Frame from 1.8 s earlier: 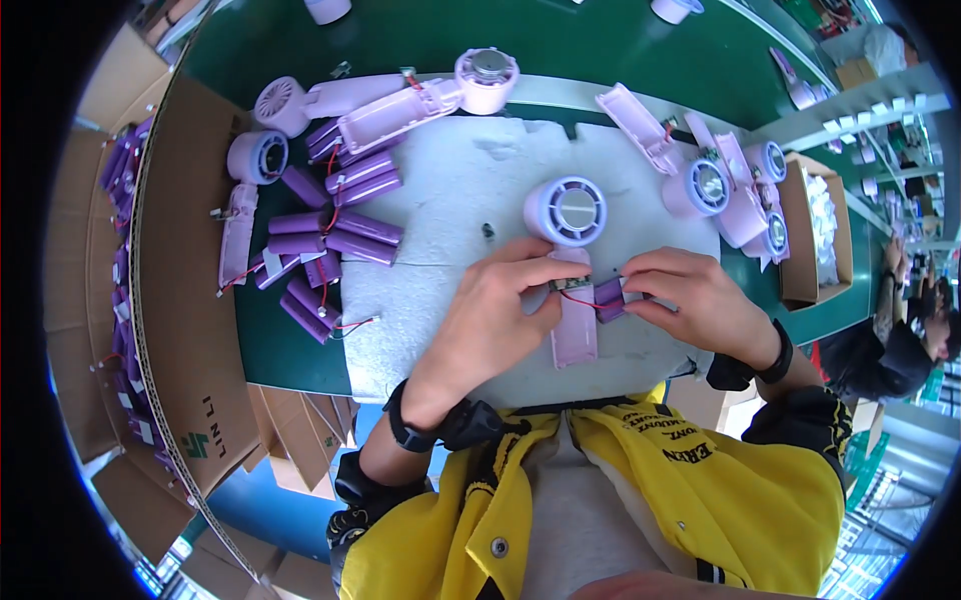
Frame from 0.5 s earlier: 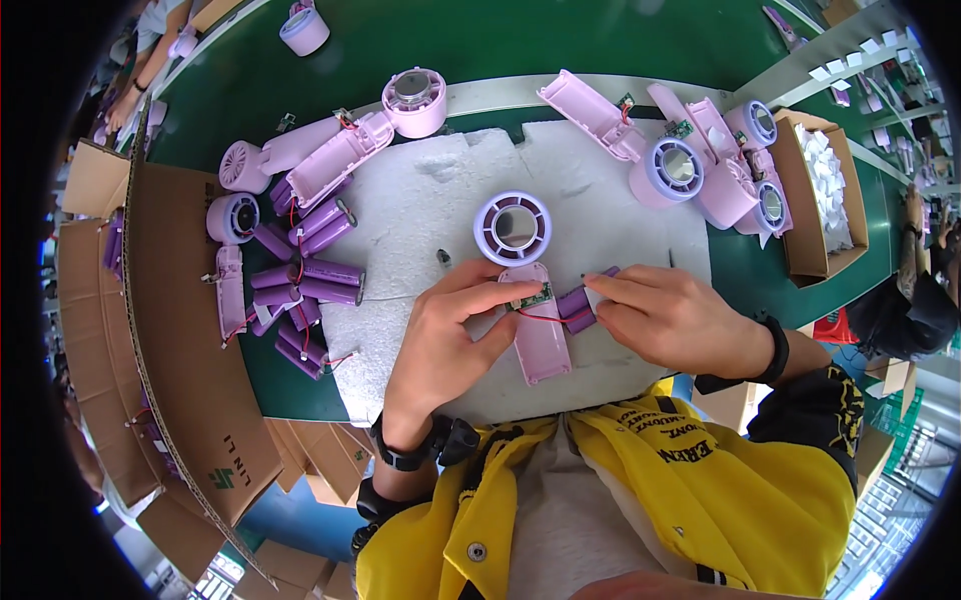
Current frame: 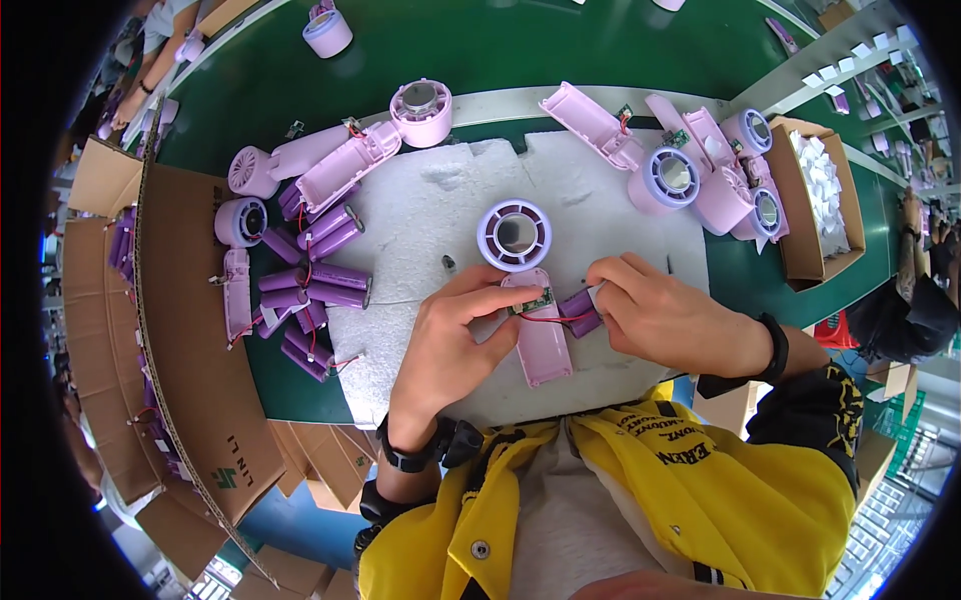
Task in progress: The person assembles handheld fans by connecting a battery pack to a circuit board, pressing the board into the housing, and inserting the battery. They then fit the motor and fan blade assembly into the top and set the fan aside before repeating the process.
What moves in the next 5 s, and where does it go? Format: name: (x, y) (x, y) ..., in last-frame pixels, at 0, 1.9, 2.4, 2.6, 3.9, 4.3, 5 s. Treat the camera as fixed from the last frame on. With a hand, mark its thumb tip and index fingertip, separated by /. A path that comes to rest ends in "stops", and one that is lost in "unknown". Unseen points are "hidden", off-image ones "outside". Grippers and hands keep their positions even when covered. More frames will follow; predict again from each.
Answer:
pink handheld fan with blue rim: (526, 282) (525, 276) (526, 275) (524, 276) (530, 269) (534, 263) (534, 257)
purple battery pack: (583, 310) (606, 342) (556, 350) (552, 350) (552, 339) (548, 332) (548, 324)
left hand: (511, 327)/(537, 291) (525, 321)/(537, 281) (524, 319)/(542, 279) (519, 318)/(540, 278) (527, 315)/(541, 274) (541, 340)/(550, 269) (543, 337)/(551, 259)
right hand: (618, 318)/(613, 303) (636, 384)/(563, 312) (582, 386)/(552, 327) (578, 385)/(551, 326) (571, 369)/(570, 329) (563, 371)/(572, 331) (579, 372)/(582, 326)

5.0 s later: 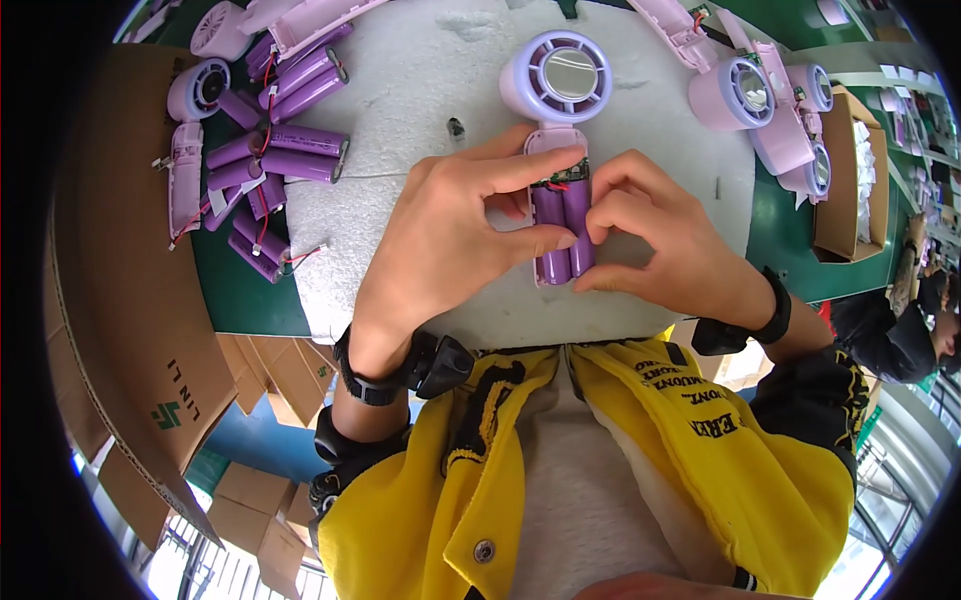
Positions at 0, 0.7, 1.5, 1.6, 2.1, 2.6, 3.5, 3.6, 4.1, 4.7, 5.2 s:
pink handheld fan with blue rim: (557, 145) (568, 150) (648, 84) outside outside outside stops
purple battery pack: (563, 231) (575, 249) (704, 155) (700, 108) outside outside outside stops
pink handheld fan without rim: (327, 18) (327, 18) (327, 18) (327, 18) (327, 18) (374, 6) (424, 177) (462, 156) (566, 186) (531, 203) (522, 205)
left hand: (551, 248)/(578, 153) (560, 247)/(582, 157) (619, 245)/(636, 137) (615, 223)/(624, 119) (608, 164)/(614, 128) (607, 167)/(612, 145) (478, 158)/(535, 89) (506, 201)/(551, 101) (541, 276)/(564, 155) (516, 262)/(529, 177) (515, 264)/(521, 183)
right hand: (585, 296)/(600, 240) (564, 209)/(582, 194) (672, 186)/(663, 102) (682, 23)/outside outside outside (650, 95)/outside (638, 99)/outside (629, 174)/(595, 79) (564, 178)/(525, 92) (565, 137)/(517, 103)

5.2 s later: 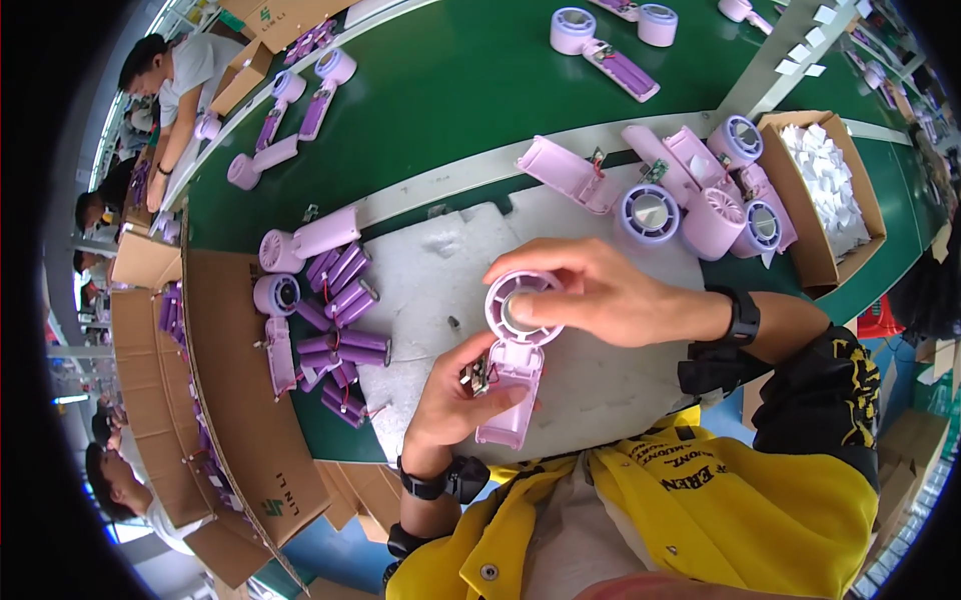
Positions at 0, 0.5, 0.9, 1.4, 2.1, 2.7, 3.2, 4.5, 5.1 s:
pink handheld fan without rim: (517, 355) (526, 360) (517, 346) (259, 582) hidden hidden hidden hidden hidden
pink handheld fan with blue rim: (308, 240) (308, 240) (308, 240) (308, 240) (308, 240) (308, 240) (334, 237) (533, 266) (504, 292)
purple battery pack: hidden hidden hidden hidden hidden hidden hidden (585, 349) (597, 296)
left hand: (525, 396)/(522, 336) (538, 388)/(535, 324) (540, 359)/(537, 300) outside (171, 464)/(171, 456) (204, 473)/(202, 465) (229, 529)/(225, 520) (356, 316)/(342, 298) (513, 317)/(489, 284)
right hand: (515, 314)/(489, 292) (535, 301)/(511, 282) (570, 243)/(543, 226) (573, 274)/(564, 276) (571, 280)/(568, 283) (554, 287)/(554, 289) (375, 216)/(367, 185) (582, 345)/(558, 349) (553, 318)/(562, 298)

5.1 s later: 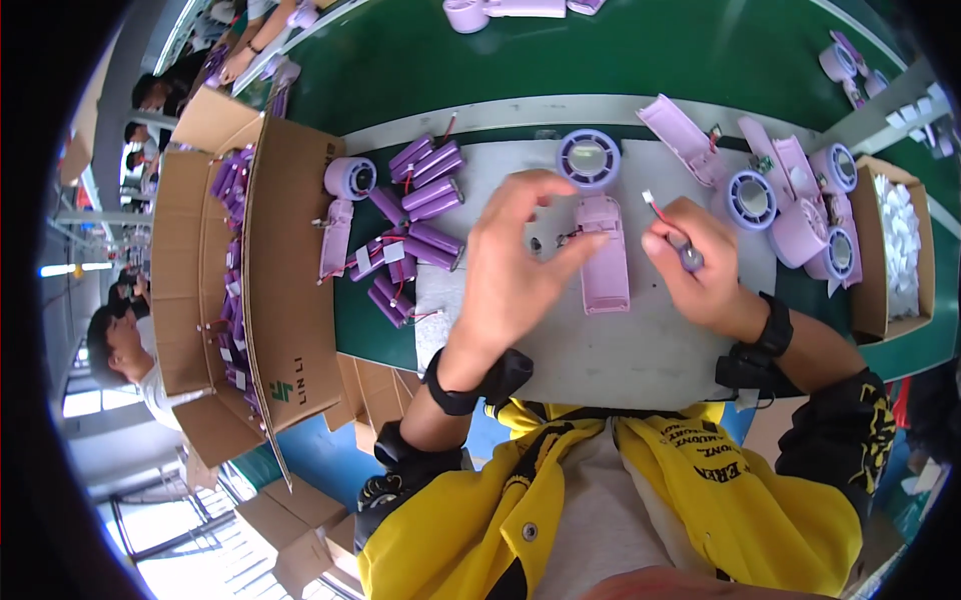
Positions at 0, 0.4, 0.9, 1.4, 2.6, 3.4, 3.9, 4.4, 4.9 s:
pink handheld fan with blue rim: (598, 217) (604, 227) (627, 249) (621, 247) (614, 259) (615, 256) (618, 255) (624, 257) (627, 255)
purple battery pack: (683, 250) (656, 278) (658, 303) (650, 307) (660, 299) (662, 294) (665, 293) stops
left hand: (598, 245)/(586, 204) (589, 284)/(581, 247) (610, 309)/(611, 274) (583, 304)/(605, 276) (596, 306)/(596, 293) (589, 312)/(592, 276) (595, 308)/(599, 275) (610, 297)/(615, 254) (608, 290)/(617, 261)
right hand: (635, 258)/(649, 241) (624, 264)/(640, 258) (635, 290)/(639, 281) (629, 294)/(626, 285) (624, 296)/(621, 286) (625, 296)/(622, 289) (629, 294)/(630, 289) (635, 287)/(624, 258) (640, 282)/(632, 248)

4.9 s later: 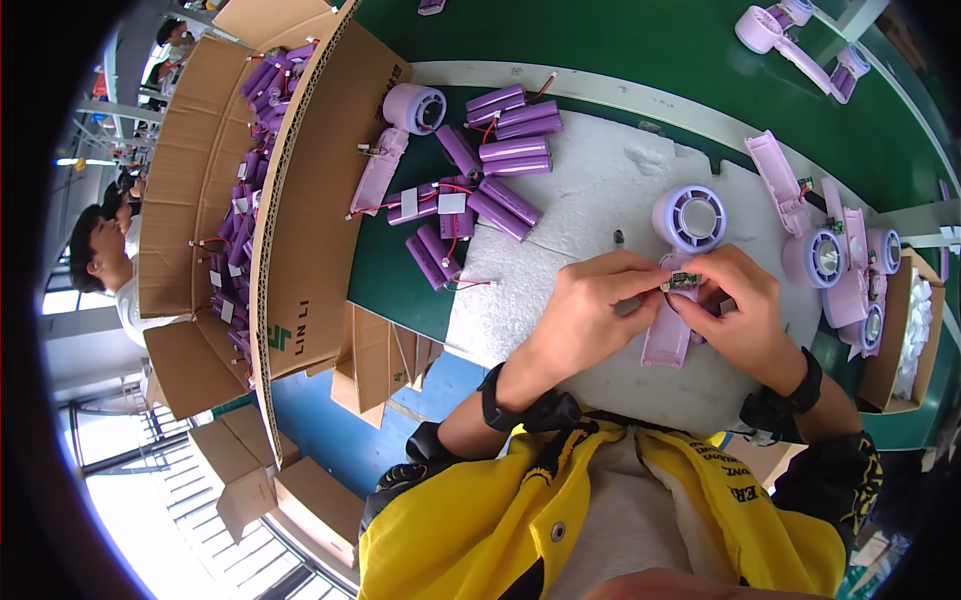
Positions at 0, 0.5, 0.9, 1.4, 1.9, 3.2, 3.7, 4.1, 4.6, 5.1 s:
pink handheld fan with blue rim: (680, 270) (677, 278) (673, 277) (671, 280) (673, 280) (688, 274) (666, 269) (659, 273) (655, 272) (681, 283)
pink handheld fan with spoked grille: (784, 45) (784, 45) (784, 45) (784, 45) (784, 45) (784, 45) (784, 45) (784, 45) (784, 45) (878, 135)
white adhesive backing paper: hidden hidden hidden hidden hidden (734, 314) (722, 303) (721, 304) (785, 191) (746, 41)
left hand: (649, 298)/(667, 273) (646, 309)/(665, 285) (633, 306)/(649, 284) (637, 316)/(665, 272) (638, 316)/(667, 271) (666, 306)/(696, 281) (647, 302)/(676, 278) (639, 307)/(670, 280) (633, 303)/(664, 279) (657, 310)/(686, 286)
right hand: (678, 298)/(687, 265) (677, 304)/(678, 270) (670, 302)/(671, 269) (679, 306)/(683, 291) (681, 308)/(684, 291) (741, 332)/(745, 322) (726, 322)/(729, 313) (724, 328)/(728, 315) (797, 197)/(793, 180) (872, 135)/(865, 97)

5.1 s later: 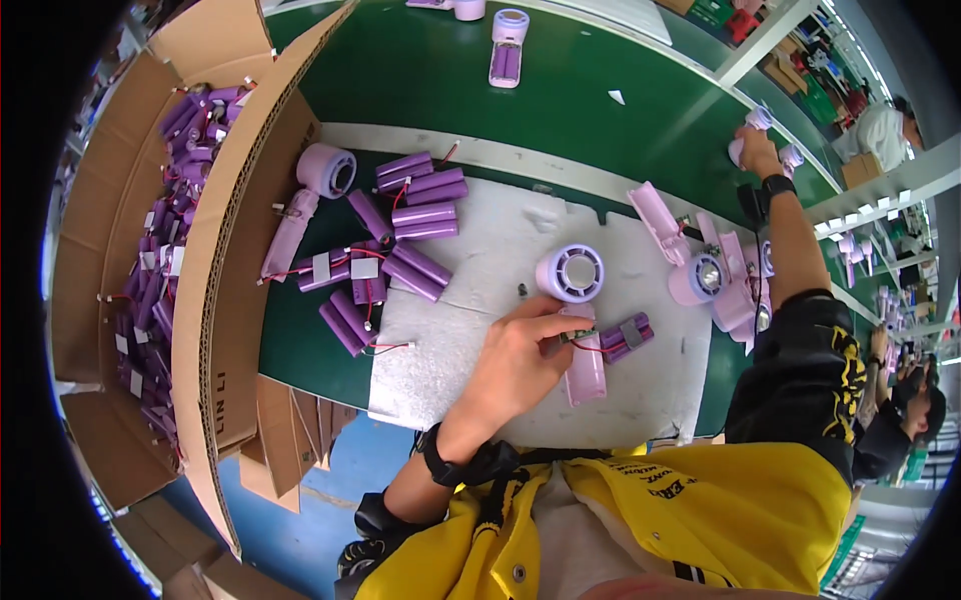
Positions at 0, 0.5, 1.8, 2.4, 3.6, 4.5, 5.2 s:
pink handheld fan with blue rim: (578, 318) (574, 313) (577, 306) (575, 302) (573, 300) (569, 309) (616, 112)
purple battery pack: (625, 337) (625, 337) (625, 375) (581, 373) (579, 356) (578, 367) (624, 131)
pink handheld fan with spoked grille: (743, 153) (506, 197) (495, 196) stops
left hand: (560, 346)/(583, 319) (546, 348)/(569, 319) (556, 346)/(572, 312) (557, 344)/(575, 313) (569, 375)/(581, 312) (580, 374)/(595, 317) (564, 327)/(561, 283)
right hand: (737, 154)/(730, 123) (532, 219)/(478, 220) (636, 413)/(597, 344) (589, 418)/(578, 363) (585, 404)/(604, 367) (599, 408)/(588, 351) (554, 223)/(503, 180)

